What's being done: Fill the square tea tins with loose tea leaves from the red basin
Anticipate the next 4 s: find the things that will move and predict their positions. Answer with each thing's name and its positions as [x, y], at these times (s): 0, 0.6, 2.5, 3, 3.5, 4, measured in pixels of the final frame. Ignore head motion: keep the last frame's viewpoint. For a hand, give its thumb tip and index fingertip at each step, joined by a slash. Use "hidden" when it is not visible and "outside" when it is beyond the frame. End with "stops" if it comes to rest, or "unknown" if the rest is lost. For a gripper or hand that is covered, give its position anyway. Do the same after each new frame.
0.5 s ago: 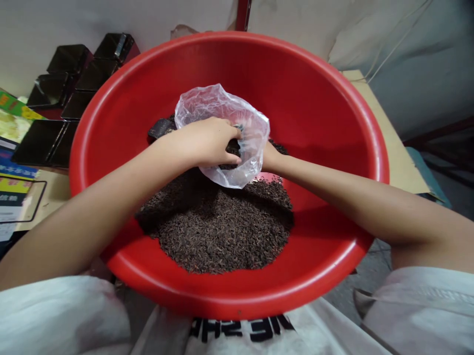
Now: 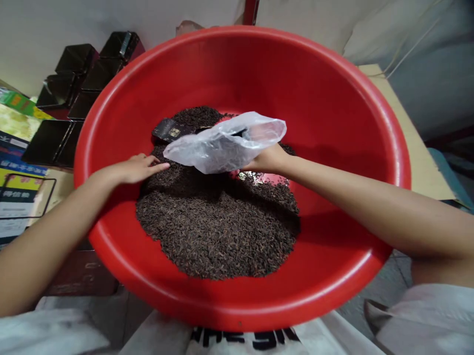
black square tea tin: [226, 164] [219, 165] [222, 138] [227, 150] [226, 161] [225, 158]
clear plastic liner bag: [225, 137] [222, 141] [237, 96] [242, 122] [241, 147] [242, 143]
left hand: [170, 164]/[157, 160] [209, 196]/[197, 178] [215, 163]/[211, 124] [216, 172]/[207, 132] [212, 166]/[211, 140] [211, 170]/[212, 135]

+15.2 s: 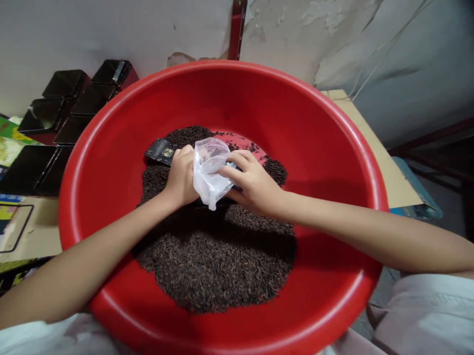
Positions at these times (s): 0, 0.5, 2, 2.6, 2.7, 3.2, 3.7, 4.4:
black square tea tin: [219, 195] [225, 193] [226, 185] [227, 179] [228, 178] [226, 177] [220, 178] [226, 176]
clear plastic liner bag: [213, 172] [236, 156] [219, 175] [216, 161] [213, 155] [223, 166] [220, 161] [223, 161]
left hand: [221, 161]/[205, 171] [225, 185]/[226, 177] [217, 161]/[215, 158] [217, 171]/[219, 158] [225, 181]/[226, 159] [219, 185]/[219, 149] [213, 165]/[216, 146] [177, 161]/[177, 152]
right hand: [221, 185]/[215, 175] [236, 145]/[239, 156] [222, 166]/[221, 161] [226, 195]/[213, 157] [227, 192]/[213, 157] [219, 193]/[215, 153] [222, 194]/[219, 140] [232, 143]/[229, 144]

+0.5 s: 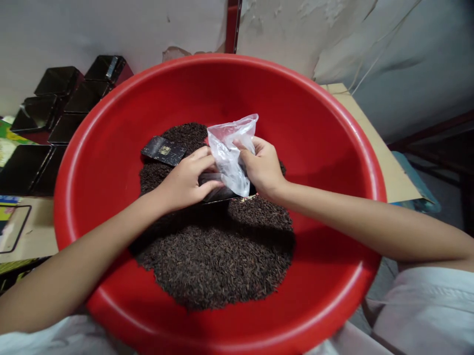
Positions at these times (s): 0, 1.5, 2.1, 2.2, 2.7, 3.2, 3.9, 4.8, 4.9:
black square tea tin: [222, 190] [224, 182] [224, 176] [225, 175] [224, 174] [218, 175] [223, 173] stops
clear plastic liner bag: [232, 152] [215, 172] [213, 158] [210, 152] [220, 163] [216, 158] [220, 158] [211, 159] [210, 159]
black tin lid with gold emblem: [164, 151] [164, 151] [164, 151] [164, 151] [164, 151] [164, 151] [162, 153] [211, 129] [212, 139]
left hand: [222, 182]/[223, 173] [213, 157]/[211, 155] [214, 168]/[216, 155] [222, 178]/[223, 156] [216, 182]/[216, 145] [210, 162]/[212, 142] [174, 159]/[174, 150] [228, 165]/[247, 160] [233, 178]/[254, 178]
right hand: [232, 140]/[236, 152] [218, 162]/[218, 158] [223, 192]/[210, 154] [225, 190]/[210, 154] [216, 190]/[212, 150] [219, 192]/[216, 136] [228, 139]/[226, 140] [227, 137]/[222, 113] [225, 163]/[217, 132]

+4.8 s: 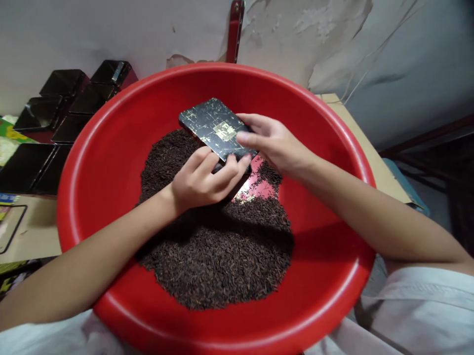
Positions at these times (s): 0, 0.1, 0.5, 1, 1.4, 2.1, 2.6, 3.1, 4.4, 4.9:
black square tea tin: [226, 174] [226, 174] [226, 174] [226, 174] [221, 176] [224, 179] [224, 181] [227, 183] hidden [401, 170]
black tin lid with gold emblem: [218, 131] [219, 141] [223, 169] [227, 144] [220, 159] [223, 161] [222, 173] [226, 176] hidden [457, 152]
left hand: [231, 166]/[249, 163] [235, 179]/[255, 179] [246, 226]/[254, 241] [223, 181]/[244, 177] [207, 146]/[202, 143] [219, 157]/[215, 149] [210, 145]/[201, 163] [217, 154]/[214, 161] unknown
right hand: [232, 140]/[226, 118] [230, 163]/[221, 135] [243, 235]/[213, 147] [229, 178]/[230, 121] [223, 188]/[220, 142] [227, 161]/[230, 146] [239, 144]/[228, 156] [239, 149]/[230, 157] unknown

